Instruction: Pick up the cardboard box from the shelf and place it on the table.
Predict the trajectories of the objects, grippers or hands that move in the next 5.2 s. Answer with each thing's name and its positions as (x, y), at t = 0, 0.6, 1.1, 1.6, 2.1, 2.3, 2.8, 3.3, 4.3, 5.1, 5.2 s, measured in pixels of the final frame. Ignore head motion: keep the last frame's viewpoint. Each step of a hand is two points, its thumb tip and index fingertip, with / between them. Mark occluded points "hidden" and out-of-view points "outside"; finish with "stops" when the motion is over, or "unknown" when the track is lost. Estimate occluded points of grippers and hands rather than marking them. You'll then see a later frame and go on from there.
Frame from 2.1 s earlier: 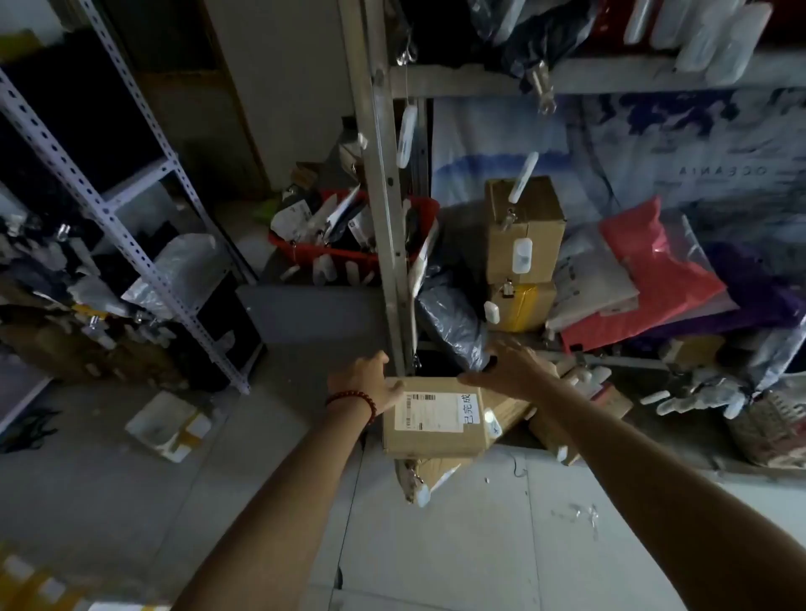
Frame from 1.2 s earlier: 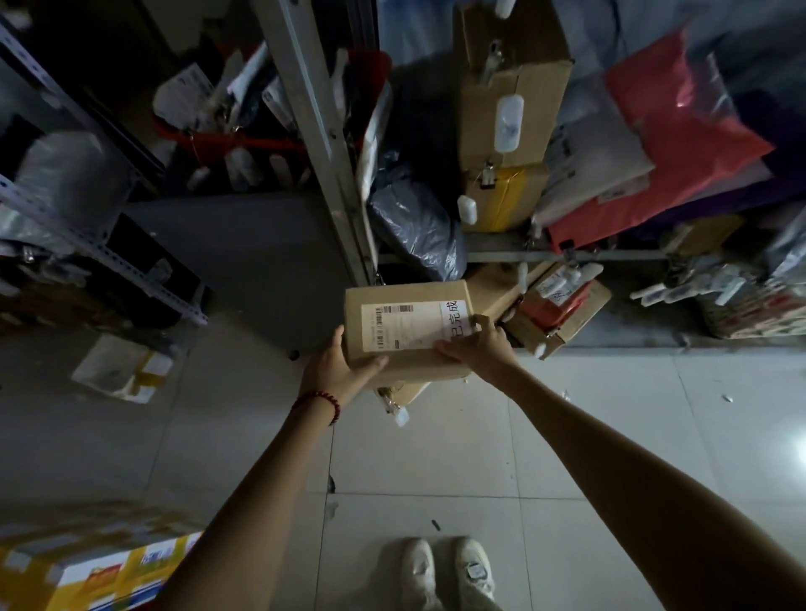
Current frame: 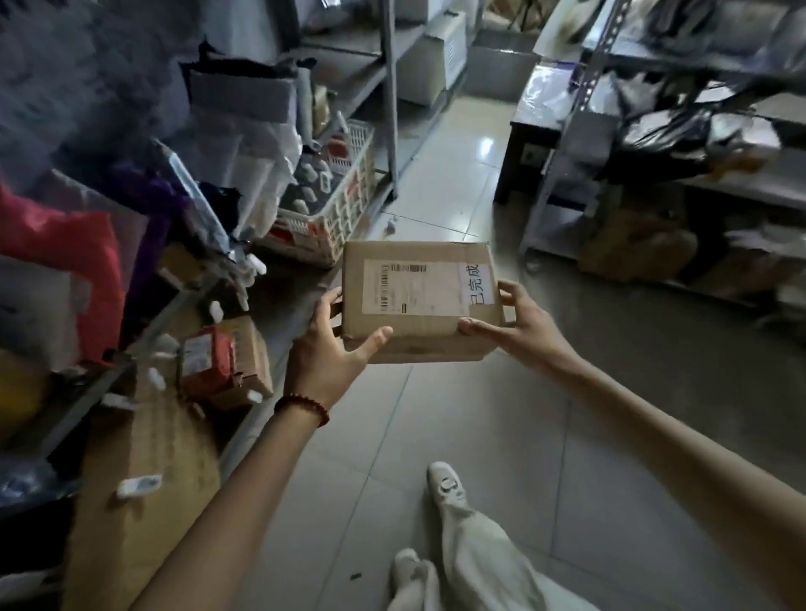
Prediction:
cardboard box with white label: (421, 300) (473, 234) (453, 154) (488, 92) (480, 51) (488, 29) outside outside outside outside outside
left hand: (385, 329)/(344, 286) (456, 240)/(422, 210) (432, 132)/(405, 124) (478, 66)/(450, 57) (465, 31)/(450, 12) (472, 8)/outside outside outside outside outside outside
right hand: (463, 322)/(488, 279) (519, 231)/(534, 202) (488, 140)/(500, 122) (516, 83)/(530, 64) (499, 37)/(516, 20) (506, 9)/(523, 2) outside outside outside outside outside

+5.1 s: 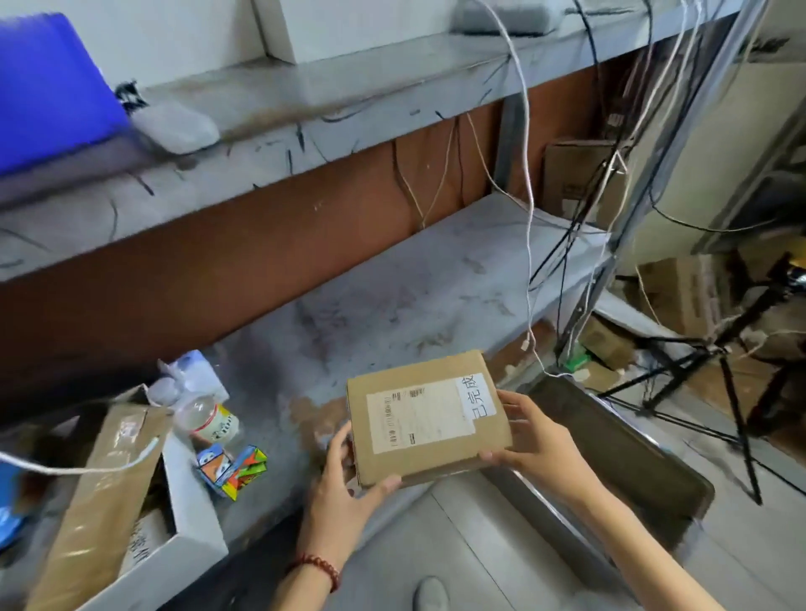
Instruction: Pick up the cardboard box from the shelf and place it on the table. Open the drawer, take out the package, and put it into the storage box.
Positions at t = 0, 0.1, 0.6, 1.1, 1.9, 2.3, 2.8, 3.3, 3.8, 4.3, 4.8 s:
cardboard box with white label: (427, 420) (404, 413) (384, 371) (376, 357) stops
left hand: (398, 482)/(356, 422) (377, 472)/(332, 417) (369, 408)/(327, 374) (365, 392)/(349, 372) (357, 388)/(344, 369) (357, 417)/(343, 405) (373, 500)/(361, 485) (387, 551)/(372, 537) (388, 548)/(374, 535) (393, 541)/(375, 521) (417, 539)/(396, 517)
right hand: (481, 460)/(491, 395) (452, 448)/(461, 384) (429, 376)/(426, 322) (427, 351)/(414, 316) (411, 344)/(400, 316) (434, 345)/(428, 332) (464, 422)/(461, 410) (462, 471)/(459, 459) (451, 489)/(448, 479) (439, 499)/(431, 481) (447, 515)/(436, 484)

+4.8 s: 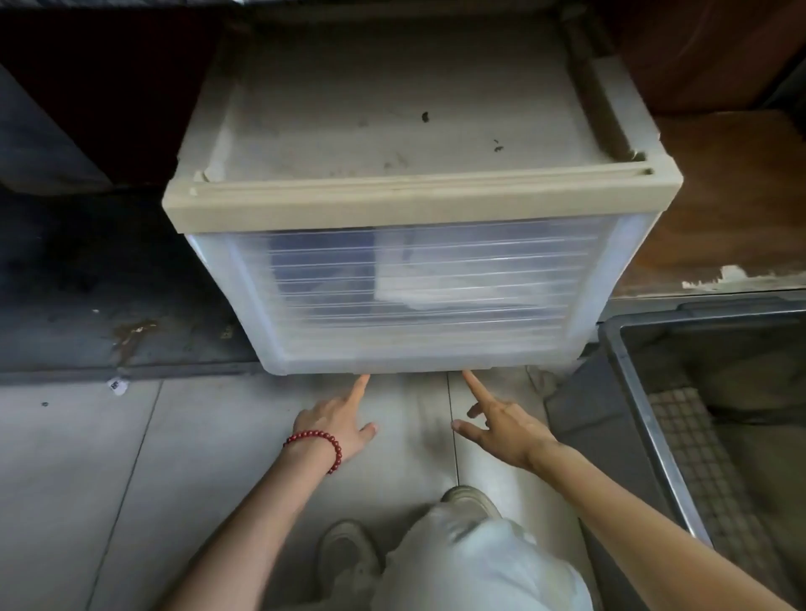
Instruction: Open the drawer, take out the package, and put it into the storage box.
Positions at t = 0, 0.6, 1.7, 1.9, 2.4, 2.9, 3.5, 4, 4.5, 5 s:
translucent plastic drawer door: (422, 294) (425, 350) (430, 278) (424, 248) (425, 228) (419, 224) stops
small white padded envelope: hidden hidden (472, 319) (472, 319) (472, 319) (472, 319) (515, 277) (538, 427) (530, 486) (649, 470)
left hand: (376, 416)/(365, 364) (335, 511)/(325, 436) (324, 371)/(304, 322) (330, 311)/(306, 263) (334, 289)/(313, 237) (429, 293)/(415, 239) (439, 292)/(424, 247) (411, 347)/(403, 338) (409, 357)/(386, 358) (511, 338)/(472, 289)
right hand: (450, 418)/(464, 362) (480, 503)/(486, 439) (494, 370)/(502, 326) (474, 314)/(495, 267) (469, 277)/(493, 239) (498, 290)/(526, 258) (488, 312)/(532, 255) (541, 375)/(541, 365) (551, 379)/(544, 373) (640, 388)/(647, 365)

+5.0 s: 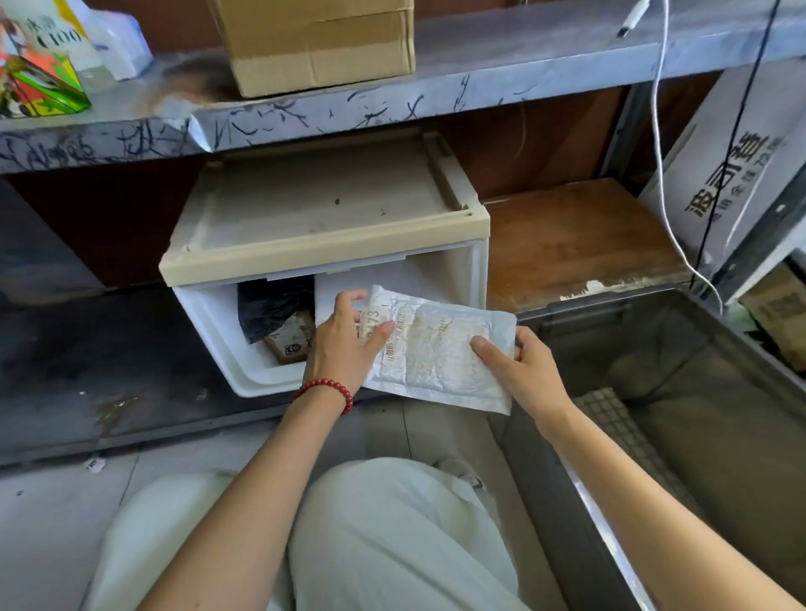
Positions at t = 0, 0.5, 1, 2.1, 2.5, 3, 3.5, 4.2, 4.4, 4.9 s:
small white padded envelope: (440, 349) (613, 357) (612, 417) (577, 447) stops
white bubble mailer with label: (378, 277) (378, 277) (378, 277) (378, 277) (378, 277) (378, 277) (369, 301) (362, 303) (357, 327) (401, 320)
left hand: (390, 317)/(366, 293) (564, 314)/(563, 283) (591, 362)/(599, 339) (506, 338)/(501, 341) (360, 348)/(353, 324) (350, 333)/(332, 290) (340, 346)/(322, 308) (349, 352)/(313, 325) (314, 378)/(295, 331) (322, 354)/(297, 359)
right hand: (475, 336)/(489, 328) (643, 393)/(642, 391) (635, 462)/(641, 461) (581, 373)/(592, 378) (448, 351)/(462, 334) (411, 332)/(432, 295) (409, 345)/(432, 311) (407, 354)/(435, 304) (398, 385)/(429, 324) (464, 342)/(475, 337)

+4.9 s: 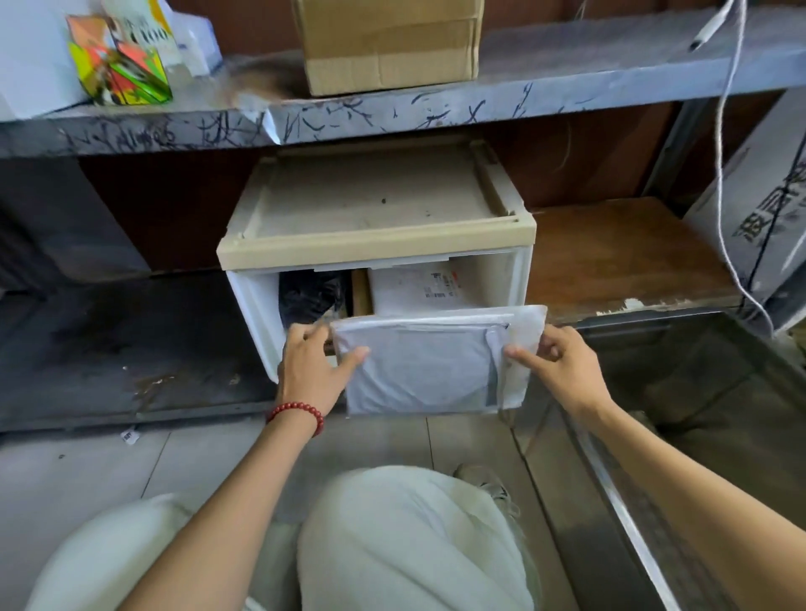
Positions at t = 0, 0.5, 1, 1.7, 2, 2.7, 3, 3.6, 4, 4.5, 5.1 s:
white bubble mailer with label: (447, 317) (486, 375) (470, 368) (563, 343) (681, 377) (668, 497) (614, 475) (636, 479) stops
gray-blue plastic mailer: (426, 367) (454, 387) (458, 431) (458, 431) (458, 431) (458, 431) (458, 431) (458, 431) (458, 431) (458, 431) (341, 428)
left hand: (364, 345)/(340, 348) (388, 341)/(375, 360) (399, 338)/(382, 330) (492, 298)/(460, 269) (606, 313)/(584, 270) (623, 396)/(612, 392) (617, 396)/(610, 392) (579, 366)/(576, 359) (438, 344)/(435, 341) (346, 424)/(342, 416) (367, 513)/(353, 467)
right hand: (505, 345)/(516, 342) (531, 346)/(538, 343) (543, 341)/(546, 332) (640, 333)/(642, 339) (733, 414)/(727, 410) (713, 543)/(718, 550) (647, 523)/(661, 533) (650, 420)/(662, 412) (529, 349)/(532, 331) (426, 427)/(434, 414) (389, 471)/(400, 455)

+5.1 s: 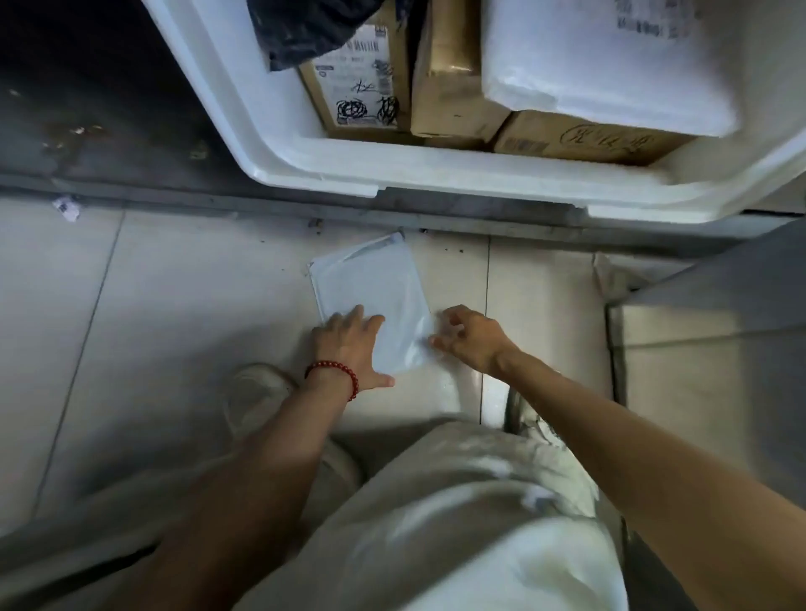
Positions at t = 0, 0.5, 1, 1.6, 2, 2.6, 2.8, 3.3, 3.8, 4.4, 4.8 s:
gray-blue plastic mailer: (374, 302) (373, 305) (372, 304) (403, 324) (423, 341) (588, 388) (684, 432) (750, 420) outside outside outside
left hand: (390, 379)/(376, 315) (365, 344)/(367, 318) (392, 361)/(358, 306) (377, 323)/(363, 323) (370, 322)/(345, 315) (436, 298)/(409, 264) (492, 278)/(436, 262) (526, 318)/(460, 311) outside/(785, 132) outside outside
right hand: (428, 338)/(443, 313) (431, 342)/(444, 313) (431, 337)/(446, 310) (451, 337)/(458, 332) (472, 358)/(487, 345) (605, 407)/(651, 308) (635, 479)/(662, 354) outside/(802, 342) outside outside outside

